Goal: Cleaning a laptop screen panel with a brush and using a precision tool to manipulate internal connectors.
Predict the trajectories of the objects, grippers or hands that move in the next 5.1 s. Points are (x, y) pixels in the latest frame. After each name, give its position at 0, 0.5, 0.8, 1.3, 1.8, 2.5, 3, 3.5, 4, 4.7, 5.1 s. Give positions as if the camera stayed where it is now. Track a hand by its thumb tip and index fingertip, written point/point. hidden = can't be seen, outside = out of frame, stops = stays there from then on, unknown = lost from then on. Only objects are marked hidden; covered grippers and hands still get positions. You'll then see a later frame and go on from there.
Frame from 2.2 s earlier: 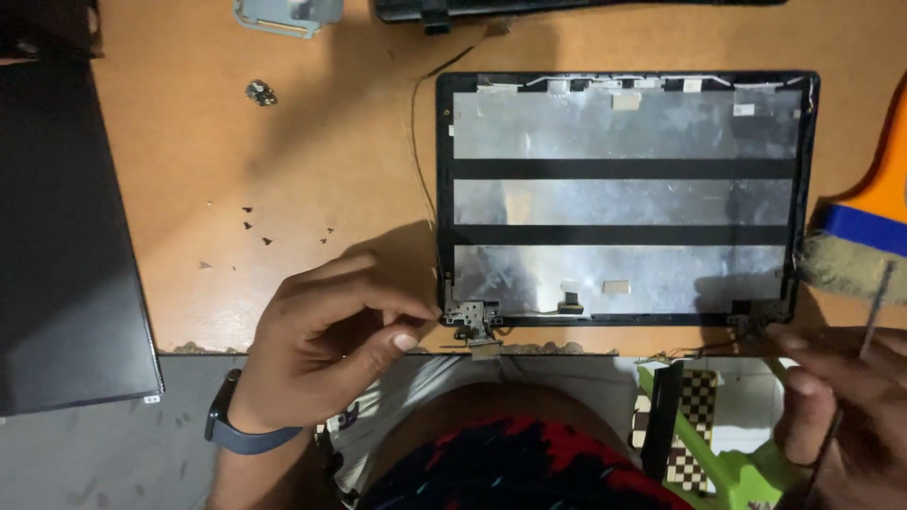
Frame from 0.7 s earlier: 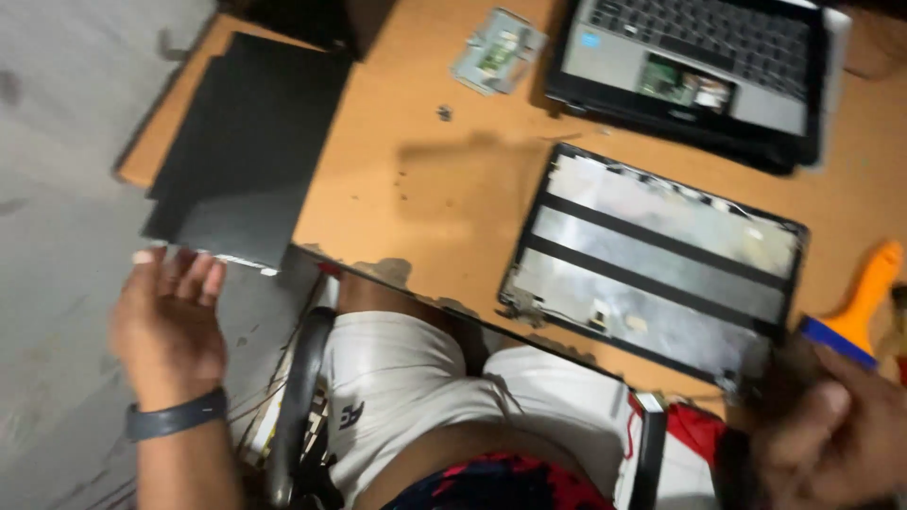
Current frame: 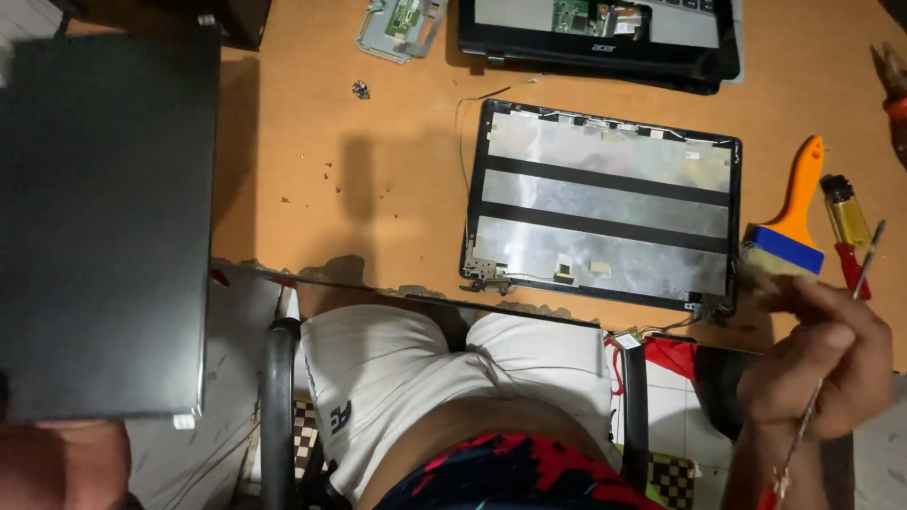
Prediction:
black laptop screen panel: (102, 227) (132, 207) (108, 222) (113, 209) (132, 190) stops
long thin screwdriver with red handle: (819, 385) (760, 307) (733, 277) (732, 285) (730, 292) (652, 302) (597, 291) (574, 296) (577, 287) (575, 314) (569, 319)
left hand: (80, 356)/(62, 329) (77, 366)/(13, 387) (3, 356)/(25, 315) (31, 322)/(45, 286) (172, 276)/(171, 267) (391, 221)/(389, 221) (451, 244)/(439, 233) (458, 269)/(447, 251) (461, 264)/(454, 251) (455, 261)/(455, 248) (453, 258)/(457, 248)
right hand: (831, 326)/(806, 282) (748, 385)/(718, 307) (751, 399)/(729, 294) (764, 343)/(753, 274) (725, 302)/(668, 327) (647, 291)/(631, 277) (571, 292)/(543, 286) (541, 312)/(520, 282) (529, 292)/(515, 276) (522, 311)/(517, 287) (520, 314)/(515, 289)

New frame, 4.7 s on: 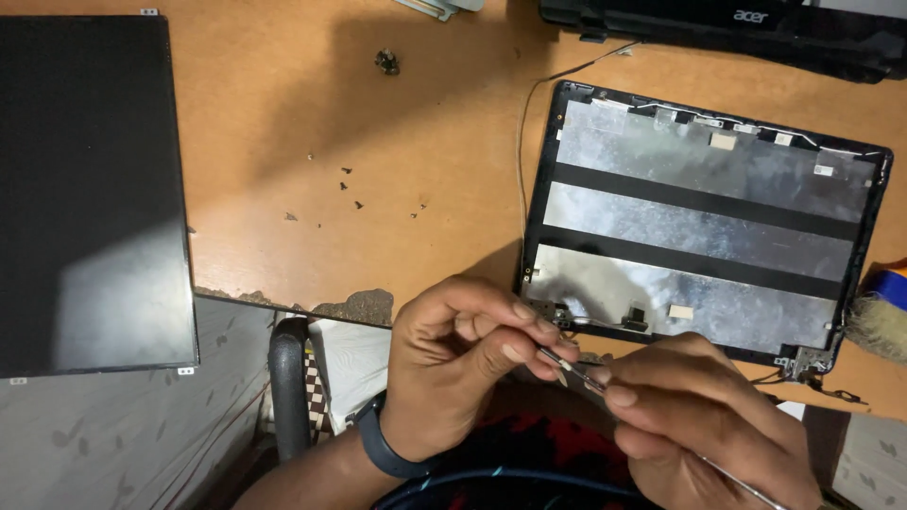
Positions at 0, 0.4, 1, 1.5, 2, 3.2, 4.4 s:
long thin screwdriver with red handle: (694, 453) (686, 459) (692, 449) (786, 423) (771, 394) (868, 449) outside
left hand: (526, 343)/(523, 319) (522, 339)/(525, 318) (527, 337)/(530, 314) (458, 319)/(469, 298) (457, 305)/(464, 280) (588, 315)/(601, 328) (617, 417)/(619, 388)
right hand: (614, 426)/(607, 388) (612, 432)/(605, 390) (612, 411)/(605, 383) (672, 391)/(672, 367) (658, 355)/(649, 337) (752, 399)/(753, 384) (760, 503)/(726, 474)

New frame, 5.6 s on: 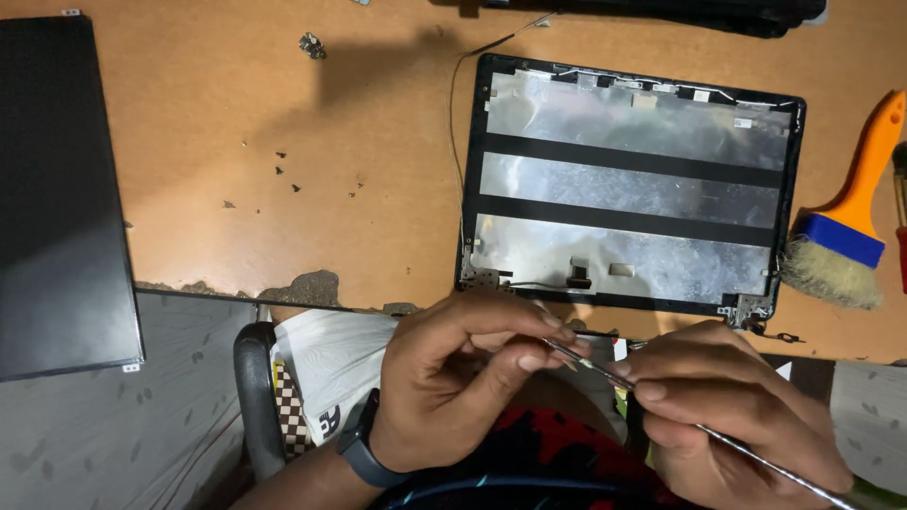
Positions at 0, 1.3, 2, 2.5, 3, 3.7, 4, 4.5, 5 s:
long thin screwdriver with red handle: (723, 439) (643, 314) (674, 304) (711, 324) (731, 344) (746, 365) (744, 363) (721, 351) (696, 339)
left hand: (539, 352)/(545, 324) (424, 270)/(429, 250) (459, 256)/(463, 244) (476, 262)/(476, 275) (482, 271)/(476, 281) (478, 255)/(492, 273) (488, 255)/(496, 271) (469, 245)/(482, 253) (474, 240)/(495, 235)
right hand: (641, 395)/(633, 388) (582, 315)/(561, 287) (578, 289)/(578, 267) (609, 304)/(611, 282) (622, 316)/(619, 296) (618, 326)/(619, 309) (615, 325)/(613, 310) (593, 320)/(585, 302) (560, 297)/(548, 289)

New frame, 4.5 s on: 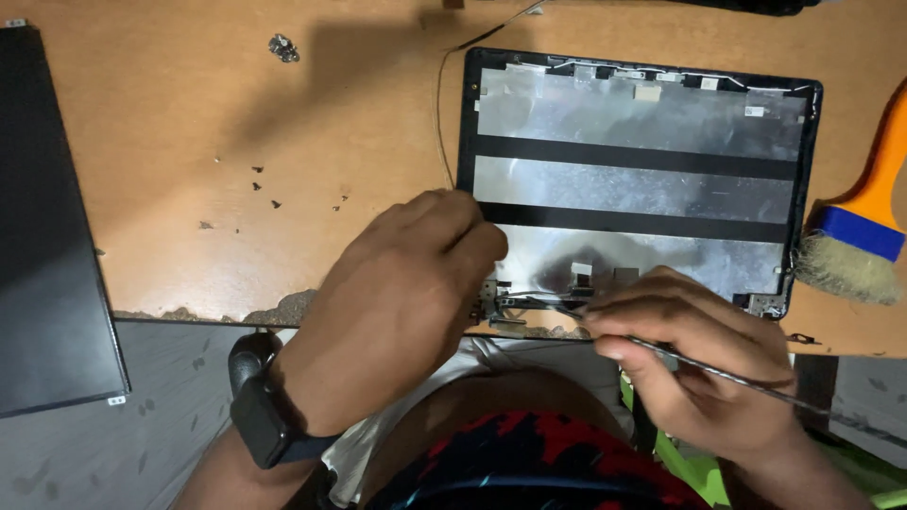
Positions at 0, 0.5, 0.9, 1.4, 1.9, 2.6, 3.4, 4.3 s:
long thin screwdriver with red handle: (737, 378) (709, 364) (716, 362) (719, 360) (706, 358) (727, 352) (742, 358) (740, 420)
left hand: (463, 263)/(477, 272) (468, 258)/(490, 252) (461, 262)/(484, 250) (464, 265)/(479, 266) (465, 270)/(480, 270) (477, 271)/(494, 261) (481, 251)/(497, 267) (502, 327)/(537, 328)
right hand: (598, 342)/(589, 322) (562, 318)/(549, 307) (571, 317)/(560, 303) (577, 312)/(567, 299) (565, 317)/(554, 309) (592, 303)/(590, 291) (606, 307)/(598, 295) (649, 397)/(628, 366)

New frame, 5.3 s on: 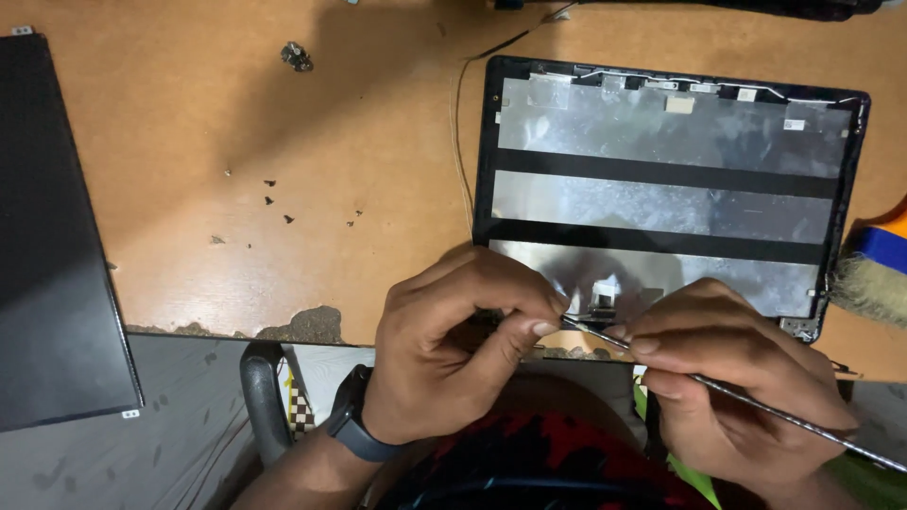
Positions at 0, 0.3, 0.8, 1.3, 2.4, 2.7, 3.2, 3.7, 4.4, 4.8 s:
long thin screwdriver with red handle: (751, 402) (746, 398) (755, 394) (762, 398) (735, 393) (733, 390) (726, 410) (759, 431) stops
left hand: (545, 311)/(553, 315) (546, 302)/(550, 306) (556, 298)/(559, 308) (556, 302)/(564, 307) (555, 313)/(568, 315) (560, 314)/(576, 316) (554, 318)/(567, 321) (552, 321)/(562, 320) (551, 320)/(560, 326) (555, 322)/(567, 324)
right hand: (646, 364)/(641, 350) (637, 359)/(634, 342) (636, 354)/(634, 333) (640, 346)/(630, 337) (594, 350)/(597, 329) (585, 348)/(590, 328) (589, 357)/(592, 338) (630, 371)/(625, 355) (637, 375)/(634, 353) (628, 370)/(623, 343)

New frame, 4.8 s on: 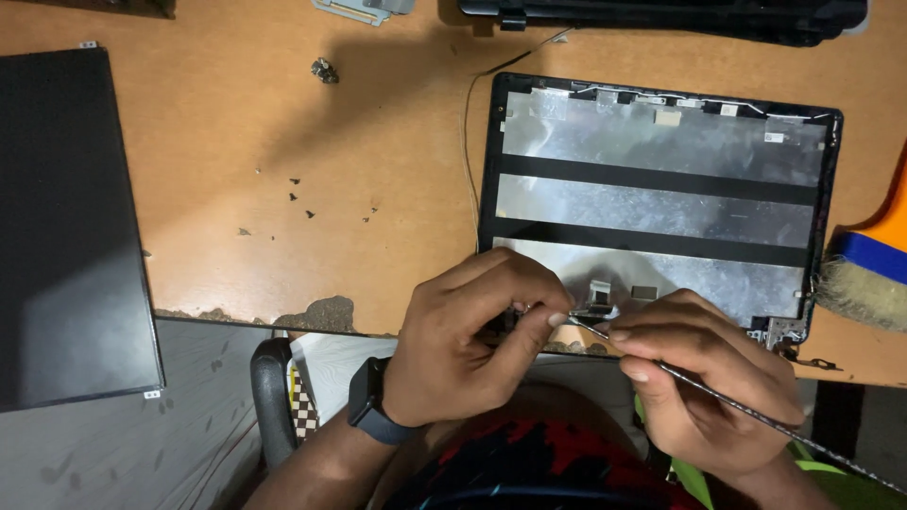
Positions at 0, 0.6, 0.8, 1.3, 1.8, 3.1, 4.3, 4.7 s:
long thin screwdriver with red handle: (751, 412) (742, 396) (743, 396) (746, 418) (743, 423) (778, 401) (767, 404) (767, 407)
right hand: (623, 359)/(619, 334) (619, 340)/(613, 330) (619, 339)/(614, 332) (622, 361)/(619, 345) (614, 360)/(615, 341) (670, 346)/(668, 330) (648, 346)/(646, 330) (639, 343)/(636, 329)

